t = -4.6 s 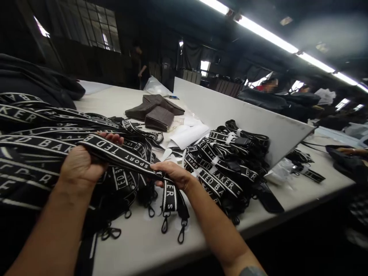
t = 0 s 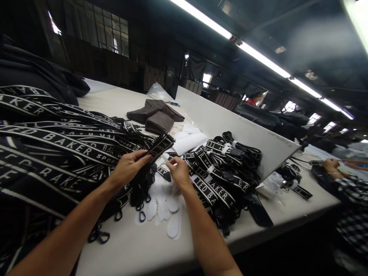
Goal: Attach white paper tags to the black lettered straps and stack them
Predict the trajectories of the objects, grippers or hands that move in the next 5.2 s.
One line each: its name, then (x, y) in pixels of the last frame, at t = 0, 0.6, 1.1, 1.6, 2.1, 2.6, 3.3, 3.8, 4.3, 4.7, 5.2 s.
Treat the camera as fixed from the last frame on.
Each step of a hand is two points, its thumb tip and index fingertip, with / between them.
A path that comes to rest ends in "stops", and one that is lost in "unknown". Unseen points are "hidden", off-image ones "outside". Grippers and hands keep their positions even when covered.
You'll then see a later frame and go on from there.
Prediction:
black lettered strap: (151, 155) (155, 162) (154, 159) (153, 162) (151, 170) (156, 174) (153, 178) (151, 179) stops
white paper tag: (166, 159) (150, 153) (163, 160) (152, 161) (152, 161) (156, 161) (156, 165) (156, 165) (152, 168) (153, 166) (157, 166)
left hand: (154, 156)/(153, 156) (161, 158)/(160, 162) (159, 161)/(154, 166) (156, 165)/(155, 163) (161, 169)/(162, 169) (164, 169)/(161, 168) (154, 165)/(155, 170) (159, 163)/(152, 167) (154, 166)/(150, 169) (152, 162)/(151, 166) (151, 160)/(149, 164)
right hand: (168, 164)/(171, 166) (165, 157)/(168, 158) (161, 162)/(164, 159) (156, 163)/(155, 165) (156, 162)/(154, 164) (159, 162)/(160, 164) (156, 165)/(160, 165) (156, 167)/(158, 167) (155, 169)/(156, 166) (155, 160)/(156, 171) (154, 164)/(157, 172)

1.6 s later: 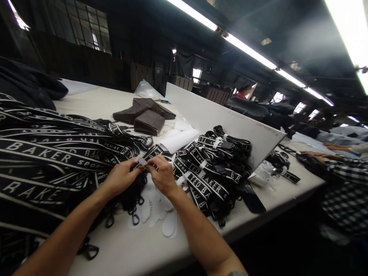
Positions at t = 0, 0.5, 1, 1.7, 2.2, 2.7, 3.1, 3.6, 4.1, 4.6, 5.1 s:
black lettered strap: (143, 163) (138, 171) (151, 174) (144, 179) (143, 180) (135, 182) (134, 184) (108, 190) (115, 193) (132, 186) (149, 176)
white paper tag: (143, 162) (141, 162) (148, 162) (148, 165) (148, 166) (142, 169) (142, 166) (137, 168) (139, 166) (141, 165) (145, 162)
left hand: (146, 166)/(145, 164) (151, 169)/(153, 169) (155, 170)/(152, 169) (143, 166)/(146, 171) (149, 164)/(142, 169) (144, 167)/(141, 170) (141, 163)/(141, 167) (140, 161)/(138, 165) (144, 158)/(142, 165) (142, 161)/(139, 166) (142, 158)/(137, 162)
right hand: (146, 164)/(145, 166) (145, 163)/(144, 166) (149, 162)/(150, 165) (147, 165)/(151, 165) (146, 167)/(149, 167) (146, 170)/(147, 167) (144, 161)/(147, 172) (143, 165)/(148, 173) (147, 163)/(149, 171) (146, 163)/(148, 171) (146, 158)/(147, 162)

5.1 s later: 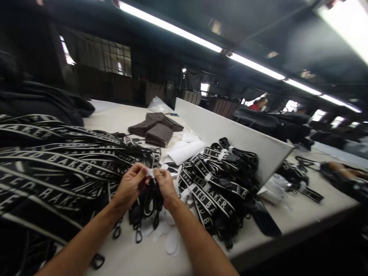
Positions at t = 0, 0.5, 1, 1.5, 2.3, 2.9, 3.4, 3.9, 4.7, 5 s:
black lettered strap: (152, 186) (218, 130) (234, 151) (236, 153) stops
white paper tag: (151, 172) (179, 163) (203, 155) (225, 148) stops
black lettered strap: hidden hidden hidden (148, 162) (129, 131) (133, 158) (142, 125) (122, 118) (154, 132) (158, 125)
left hand: (149, 169)/(144, 172) (146, 167)/(142, 168) (142, 167)/(138, 171) (111, 157)/(111, 160) (120, 158)/(116, 159) (125, 161)/(128, 158) (140, 169)/(134, 151) (124, 161)/(130, 154) (152, 178)/(159, 171) (152, 177)/(158, 174)
right hand: (152, 168)/(154, 173) (223, 135)/(220, 126) (215, 149)/(213, 149) (153, 170)/(150, 169) (136, 117)/(135, 130) (136, 172)/(142, 169) (129, 117)/(139, 123) (85, 99)/(103, 117) (150, 83)/(149, 82) (149, 83)/(152, 74)

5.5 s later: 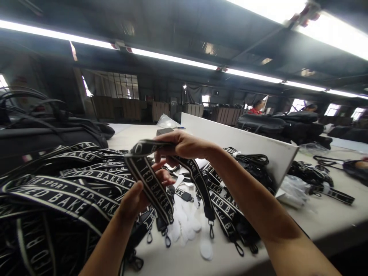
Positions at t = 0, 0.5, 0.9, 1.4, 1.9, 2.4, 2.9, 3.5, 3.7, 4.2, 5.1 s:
black lettered strap: (147, 152) (166, 128) (195, 132) (197, 150) (184, 157) (162, 162) (162, 163) (185, 174) (174, 179) (174, 198) (163, 199)
left hand: (140, 177)/(165, 163) (169, 137)/(168, 130) (193, 146)/(191, 135) (203, 145)/(203, 146) (191, 148)/(195, 148) (150, 125)/(168, 125) (141, 124)/(158, 122) (183, 181)/(184, 164) (176, 174)/(179, 178) (176, 181)/(179, 179) (168, 176)/(174, 186)
right hand: (159, 155)/(147, 150) (190, 113)/(176, 101) (207, 108)/(199, 98) (211, 107)/(201, 86) (186, 123)/(183, 95) (175, 199)/(169, 191) (177, 195)/(170, 202) (195, 162)/(193, 160) (181, 168)/(183, 163) (175, 180)/(179, 173) (172, 186)/(167, 182)

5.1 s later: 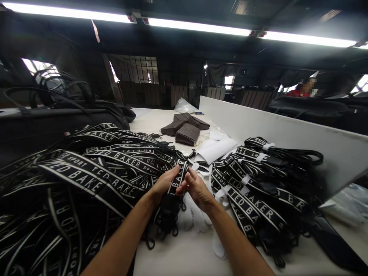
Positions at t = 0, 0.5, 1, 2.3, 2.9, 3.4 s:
black lettered strap: (175, 188) (192, 183) (197, 190) (171, 167) (190, 178) (187, 177)
white paper tag: hidden hidden hidden (197, 190) (203, 178) (198, 177)
left hand: (181, 164)/(187, 175) (199, 184)/(190, 164) (204, 192)/(204, 186) (175, 161)/(174, 164) (192, 178)/(191, 169) (189, 177)/(192, 178)
right hand: (184, 176)/(180, 169) (198, 164)/(193, 166) (204, 161)/(208, 169) (197, 197)/(199, 194) (192, 172)/(195, 174) (190, 175)/(190, 174)

